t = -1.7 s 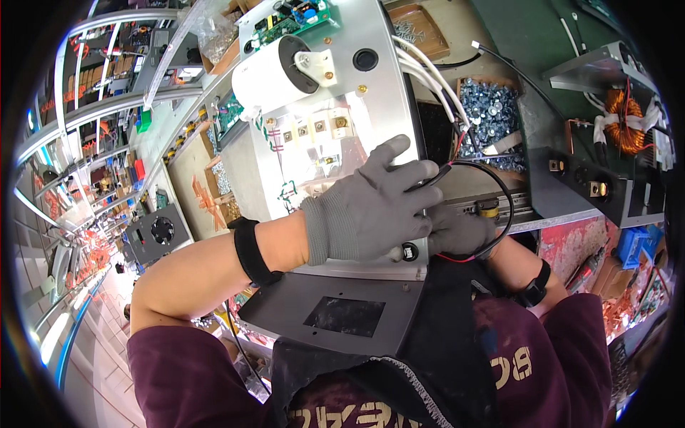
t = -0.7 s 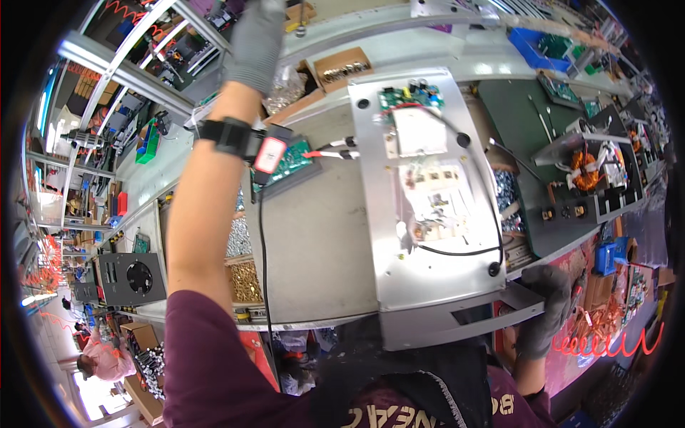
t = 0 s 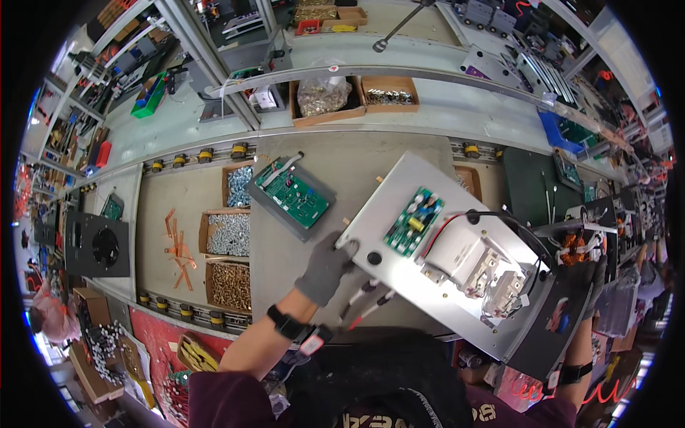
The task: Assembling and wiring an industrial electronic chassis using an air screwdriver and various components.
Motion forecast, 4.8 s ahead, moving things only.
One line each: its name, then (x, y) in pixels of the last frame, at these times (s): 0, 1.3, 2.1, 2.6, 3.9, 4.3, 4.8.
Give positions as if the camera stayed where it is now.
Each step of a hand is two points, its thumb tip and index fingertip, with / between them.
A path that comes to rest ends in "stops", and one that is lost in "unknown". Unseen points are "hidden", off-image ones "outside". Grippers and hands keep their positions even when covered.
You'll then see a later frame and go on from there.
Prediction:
metal electronics chassis: (466, 262) (389, 226) (377, 249) (390, 242) (386, 280) stops
left hand: (357, 244)/(358, 241) (371, 371)/(362, 345) (321, 329)/(325, 320) (335, 259)/(331, 234) (360, 285)/(367, 274) (373, 286)/(370, 273) (375, 290)/(374, 275)
right hand: (602, 259)/(586, 282) (487, 253)/(482, 244) (394, 343)/(389, 340) (491, 337)/(472, 323) (407, 334)/(405, 322) (402, 320)/(399, 309) (386, 336)/(383, 340)

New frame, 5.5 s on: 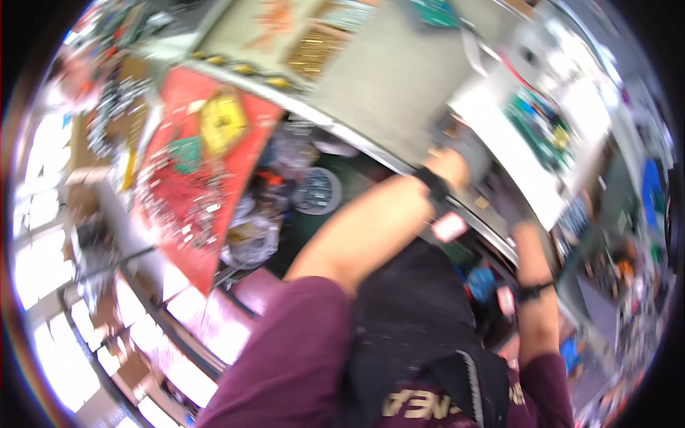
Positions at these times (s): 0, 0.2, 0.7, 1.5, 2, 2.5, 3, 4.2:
thin red wire with white plug: hidden hidden hidden (163, 166) (308, 179) (211, 205) (241, 83) (472, 221)
thin black wire with white plug: hidden hidden hidden hidden hidden (63, 127) (225, 91) (501, 269)
left hand: (488, 154)/(496, 142) (480, 149)/(483, 138) (177, 145)/(177, 145) (162, 144)/(161, 143) (58, 147)/(61, 148) (60, 125)/(65, 120) (250, 161)/(263, 164) (486, 263)/(489, 260)
right hand: (488, 180)/(490, 165) (496, 177)/(499, 169) (497, 181)/(506, 169) (476, 196)/(477, 184) (304, 151)/(321, 153) (171, 141)/(186, 121) (206, 17)/(209, 34) (499, 273)/(518, 263)

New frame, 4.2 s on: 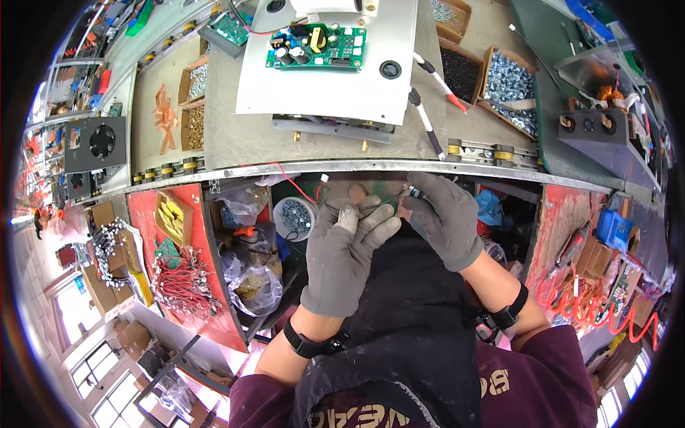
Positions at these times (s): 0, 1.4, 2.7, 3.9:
thin red wire with white plug: (294, 184) hidden (291, 158) (345, 167)
thin black wire with white plug: (391, 201) (358, 152) (372, 145) hidden
left hand: (346, 209)/(356, 204) (309, 111)/(303, 116) (331, 109)/(316, 101) (363, 122)/(370, 110)
right hand: (410, 204)/(418, 180) (394, 120)/(388, 116) (363, 117)/(356, 113) (401, 119)/(384, 114)

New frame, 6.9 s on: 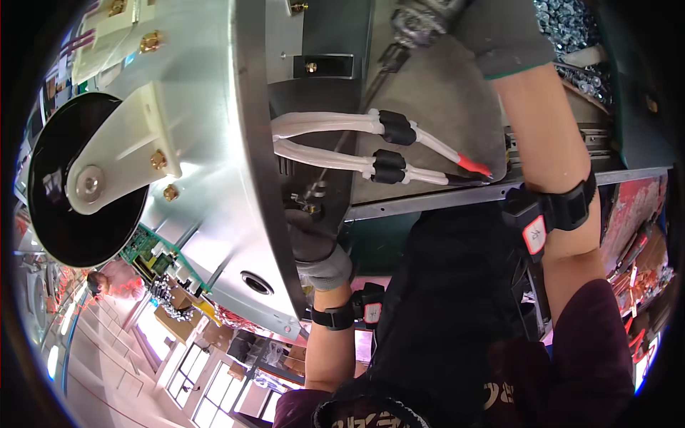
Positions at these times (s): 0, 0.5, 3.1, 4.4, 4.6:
silver air wrench with long socket: (415, 24) (386, 24) hidden hidden hidden
left hand: (276, 216)/(285, 195) (289, 217)/(283, 198) (223, 283)/(218, 260) (236, 232)/(270, 167) (245, 232)/(264, 162)

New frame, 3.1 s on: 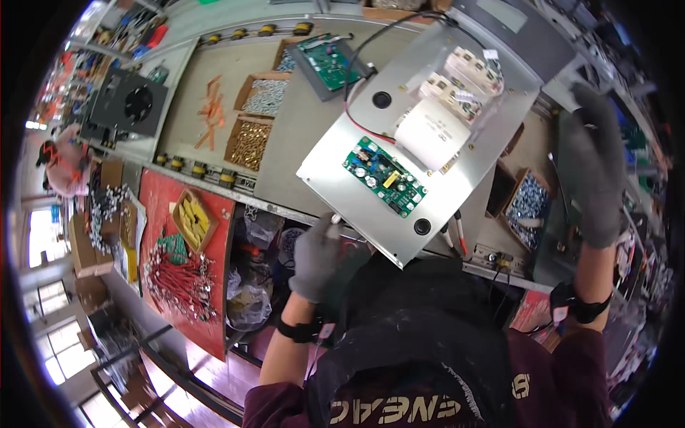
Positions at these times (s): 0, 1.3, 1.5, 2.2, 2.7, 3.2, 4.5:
metal electronics chassis: (428, 126) (428, 126) (428, 126) (428, 126) (428, 126) (440, 107) (427, 135)
left hand: (328, 228)/(322, 213) (387, 205)/(410, 192) (394, 208)/(409, 188) (408, 230)/(410, 207) (407, 234)/(410, 214) (325, 227)/(339, 213) (290, 110)/(296, 107)
right hand: (580, 119)/(581, 89) (423, 242)/(431, 207) (425, 242)/(429, 210) (426, 239)/(416, 220) (417, 243)/(411, 225) (583, 96)/(587, 84) (545, 155)/(547, 152)

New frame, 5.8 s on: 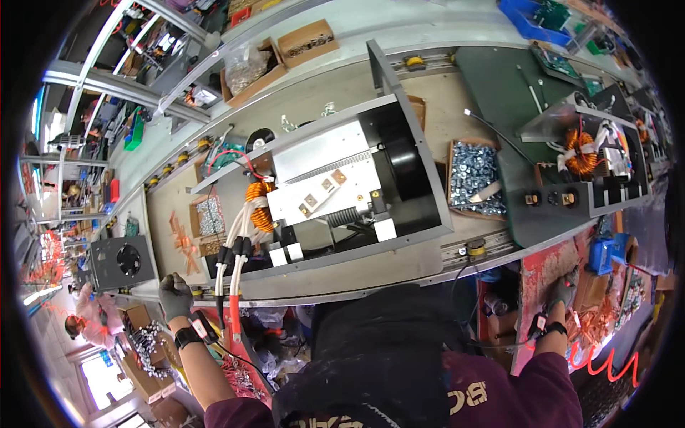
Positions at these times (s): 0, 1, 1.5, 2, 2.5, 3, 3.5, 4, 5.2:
red air screwdriver with coiled hose: (567, 284) (585, 298) (563, 224) (558, 287) (505, 198) (493, 161) (466, 107) (462, 106) (379, 211)
small brass screws: (174, 281) (180, 189) (216, 182) (202, 187) (171, 230) (181, 234) (168, 258) (180, 234) (194, 231)
left hand: (170, 276)/(173, 275) (176, 187)/(185, 182) (206, 174)/(220, 180) (196, 176)/(207, 192) (161, 220)/(175, 226) (172, 227)/(184, 235) (159, 252)/(172, 256) (173, 229)/(185, 231) (187, 226)/(199, 229)
right hand: (565, 277)/(572, 273) (584, 302)/(580, 295) (546, 226)/(554, 215) (549, 285)/(562, 290) (497, 187)/(495, 179) (488, 166)/(488, 159) (458, 107)/(456, 94) (495, 82)/(459, 73) (362, 217)/(372, 224)

